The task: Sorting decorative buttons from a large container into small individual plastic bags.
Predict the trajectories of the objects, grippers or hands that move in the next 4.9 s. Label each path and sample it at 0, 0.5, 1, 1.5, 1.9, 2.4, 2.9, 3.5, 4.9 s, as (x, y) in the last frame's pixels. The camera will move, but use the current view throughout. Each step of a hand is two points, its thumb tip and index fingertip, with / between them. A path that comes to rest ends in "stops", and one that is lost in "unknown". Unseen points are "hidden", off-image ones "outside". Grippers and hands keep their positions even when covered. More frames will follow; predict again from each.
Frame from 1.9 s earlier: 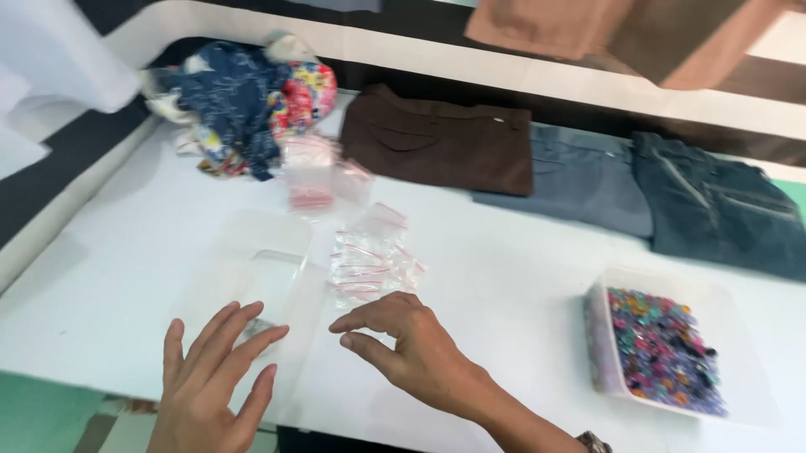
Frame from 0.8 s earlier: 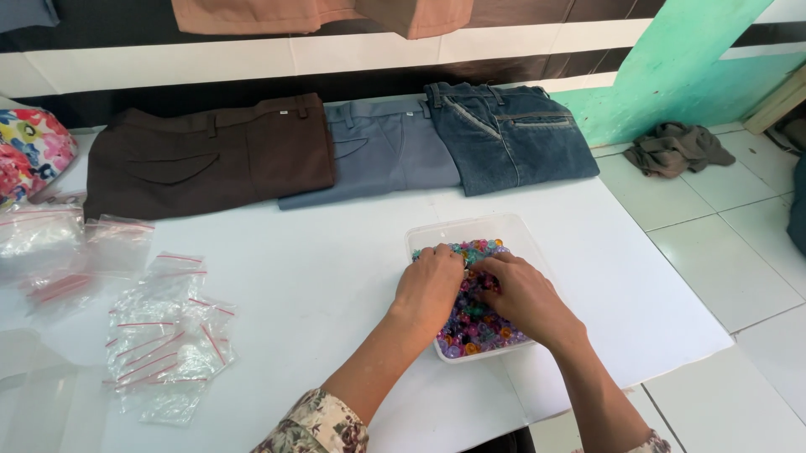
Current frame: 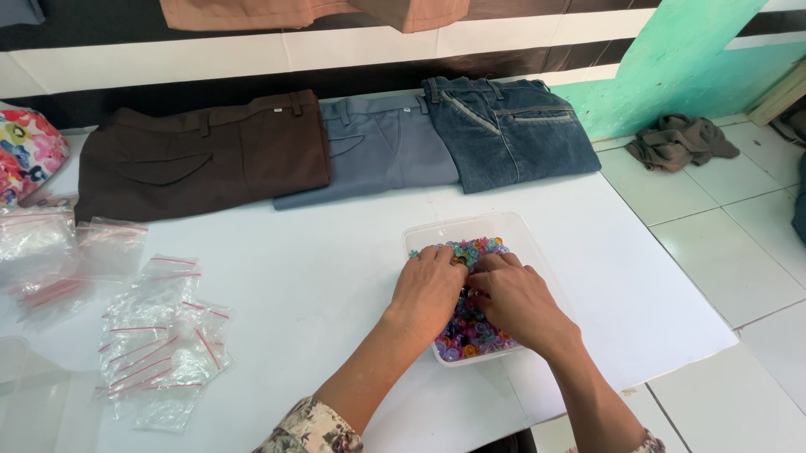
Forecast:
round pinkish metallic button: hidden hidden (319, 318) (302, 315) stops
round greenish metallic button: hidden hidden (355, 317) (308, 315) (312, 310) (314, 312) stops
left hand: (445, 284)/(453, 281) (466, 301)/(462, 298) (306, 322)/(304, 327) (300, 319)/(296, 318) (300, 319)/(298, 317) (302, 316)/(302, 301) (453, 318)/(460, 318) (444, 328)/(452, 315) (463, 287)/(480, 250)
right hand: (480, 303)/(470, 292) (486, 304)/(476, 287) (362, 323)/(353, 313) (322, 316)/(311, 309) (323, 313)/(310, 303) (330, 319)/(298, 313) (494, 315)/(467, 316) (517, 302)/(474, 279) (509, 285)/(489, 263)

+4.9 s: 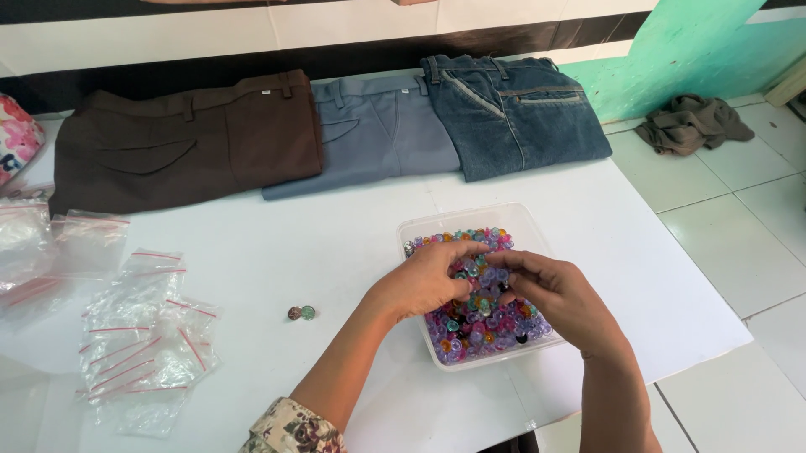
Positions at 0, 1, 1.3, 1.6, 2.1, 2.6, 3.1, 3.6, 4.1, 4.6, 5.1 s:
round dark metallic button: hidden hidden hidden hidden hidden hidden (485, 259) (481, 257) (480, 258) (482, 260) (336, 315)
round silvery metallic button: hidden hidden hidden hidden hidden hidden hidden hidden (505, 277) (491, 265) (401, 300)
left hand: (464, 285)/(483, 244) (466, 267)/(465, 239) (479, 253)/(474, 241) (478, 255)/(476, 242) (476, 294)/(476, 290) (480, 271)/(480, 276) (480, 258)/(483, 253) (479, 256)/(481, 252) (476, 258)/(479, 254) (480, 258)/(482, 253) (327, 318)/(330, 315)
right hand: (514, 283)/(492, 258) (525, 292)/(496, 254) (515, 290)/(481, 250) (533, 262)/(510, 242) (524, 267)/(508, 244) (511, 277)/(493, 255) (479, 296)/(472, 282) (493, 310)/(483, 298) (496, 282)/(472, 270) (490, 276)/(483, 260) (392, 316)/(373, 297)

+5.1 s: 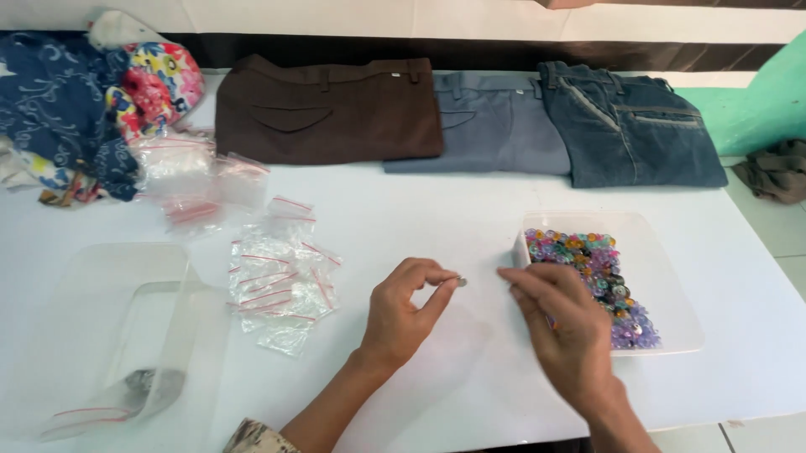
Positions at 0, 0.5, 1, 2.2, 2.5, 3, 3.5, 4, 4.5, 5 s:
round dark metallic button: (461, 282) (409, 294) stops
round silvery metallic button: (507, 283) (420, 298) (419, 294) stops
left hand: (450, 284)/(453, 282) (401, 296)/(397, 297) (402, 294)/(398, 289) (392, 284)/(393, 284) (398, 292)/(403, 280) (636, 374)/(592, 369) (578, 299)/(574, 298) (576, 326)/(533, 340) (564, 294)/(547, 302) (571, 323)/(542, 330)
right hand: (521, 291)/(506, 271) (425, 300)/(422, 293) (421, 300)/(421, 288) (436, 280)/(431, 275) (453, 340)/(439, 329) (662, 365)/(600, 350) (642, 301)/(589, 272) (640, 345)/(578, 344) (629, 293)/(591, 270) (626, 324)/(578, 317)

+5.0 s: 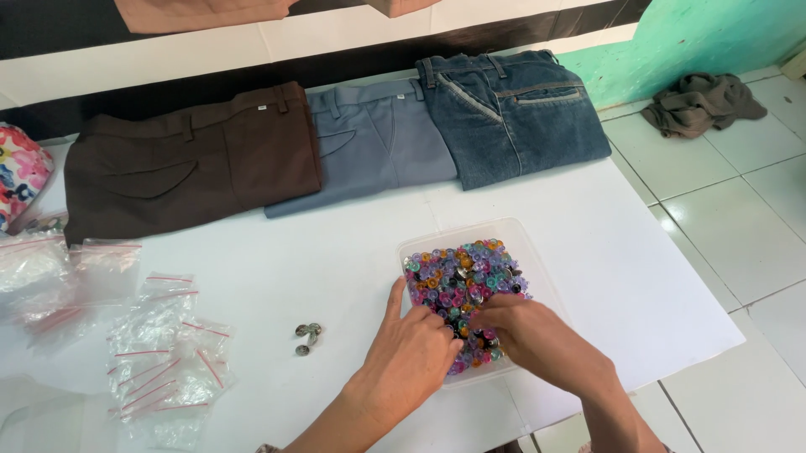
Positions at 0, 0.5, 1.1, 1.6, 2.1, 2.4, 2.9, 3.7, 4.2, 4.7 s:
round pinkish metallic button: hidden hidden hidden hidden hidden hidden (468, 314) (374, 374) (306, 364) (303, 361)
round dark metallic button: hidden hidden hidden hidden (485, 289) (492, 297) (527, 255) (475, 291) (331, 354) (324, 356)
left hand: (460, 342)/(438, 352) (467, 337)/(459, 341) (468, 336)/(460, 330) (473, 341)/(454, 338) (470, 336)/(457, 335) (474, 334)/(471, 317) (464, 319)/(471, 305) (367, 379)/(372, 375) (307, 369)/(300, 366) (300, 367)/(294, 359)
right hand: (512, 330)/(472, 330) (507, 322)/(505, 331) (498, 324)/(479, 323) (493, 286)/(482, 269) (491, 285)/(474, 286) (497, 296)/(481, 289) (526, 261)/(520, 254) (481, 305)/(479, 296) (333, 362)/(331, 353) (324, 360)/(321, 350)

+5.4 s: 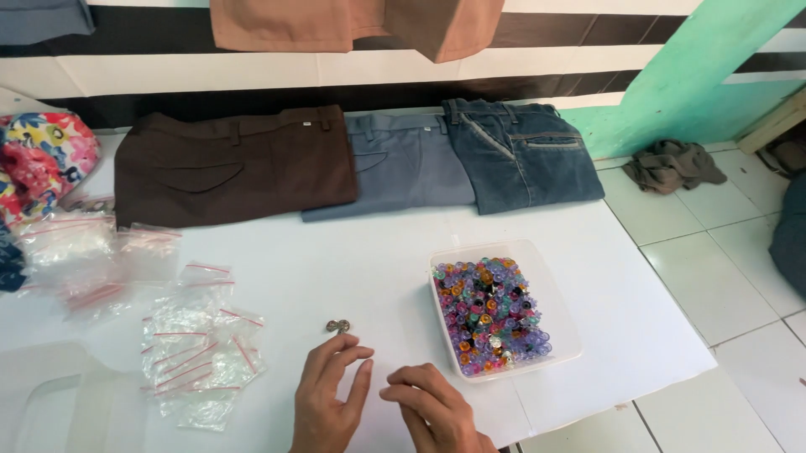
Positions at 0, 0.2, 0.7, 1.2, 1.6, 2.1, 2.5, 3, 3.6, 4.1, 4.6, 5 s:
left hand: (365, 364)/(367, 352) (439, 344)/(444, 332) (475, 322)/(470, 281) (468, 315)/(468, 283) (455, 316)/(466, 283) (457, 314)/(466, 282) (465, 309)/(468, 299) (469, 312)/(462, 308) (467, 306)/(458, 307) (463, 309)/(462, 309) (479, 318)/(485, 304) (491, 312)/(486, 307)
right hand: (398, 391)/(383, 399) (477, 372)/(459, 371) (491, 300)/(487, 268) (518, 326)/(494, 322) (517, 289)/(479, 266) (509, 300)/(468, 288) (508, 309)/(467, 304) (511, 315)/(464, 292) (492, 310)/(463, 291) (502, 344)/(469, 302) (512, 320)/(490, 282) (502, 302)/(485, 272)

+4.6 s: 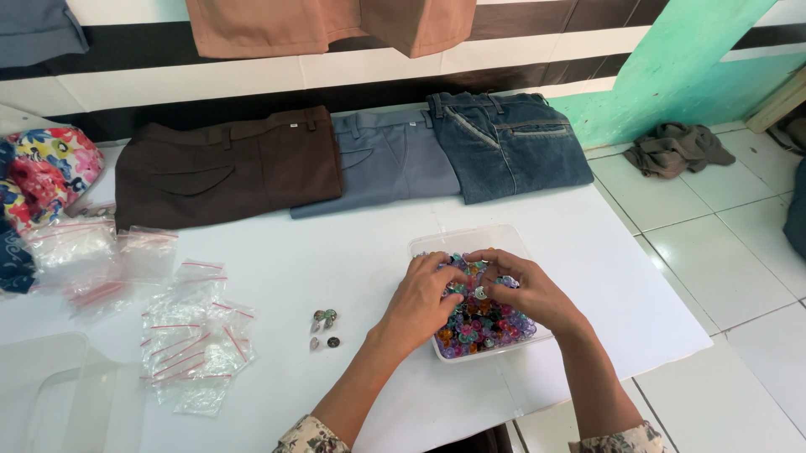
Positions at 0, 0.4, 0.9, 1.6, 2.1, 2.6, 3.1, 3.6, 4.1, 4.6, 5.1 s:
round dark metallic button: hidden (467, 286) (455, 277) (439, 324) (316, 357) (321, 354) (318, 357) stops
round silvery metallic button: hidden hidden hidden hidden (352, 348) (334, 354) (333, 354) stops
left hand: (459, 296)/(464, 282) (467, 288)/(464, 284) (451, 278)/(451, 276) (435, 328)/(434, 323) (312, 363)/(307, 360) (314, 358)/(310, 357) (312, 357)/(306, 349) (308, 353)/(307, 340) (443, 301)/(450, 288) (438, 291)/(449, 279) (437, 289)/(449, 272)
right hand: (487, 294)/(466, 259) (476, 278)/(462, 251) (487, 262)/(486, 263) (478, 255)/(486, 260) (360, 356)/(360, 350) (341, 357)/(344, 351) (343, 355)/(344, 346) (359, 355)/(349, 348) (497, 283)/(477, 271) (488, 300)/(451, 290) (480, 261)/(472, 261)

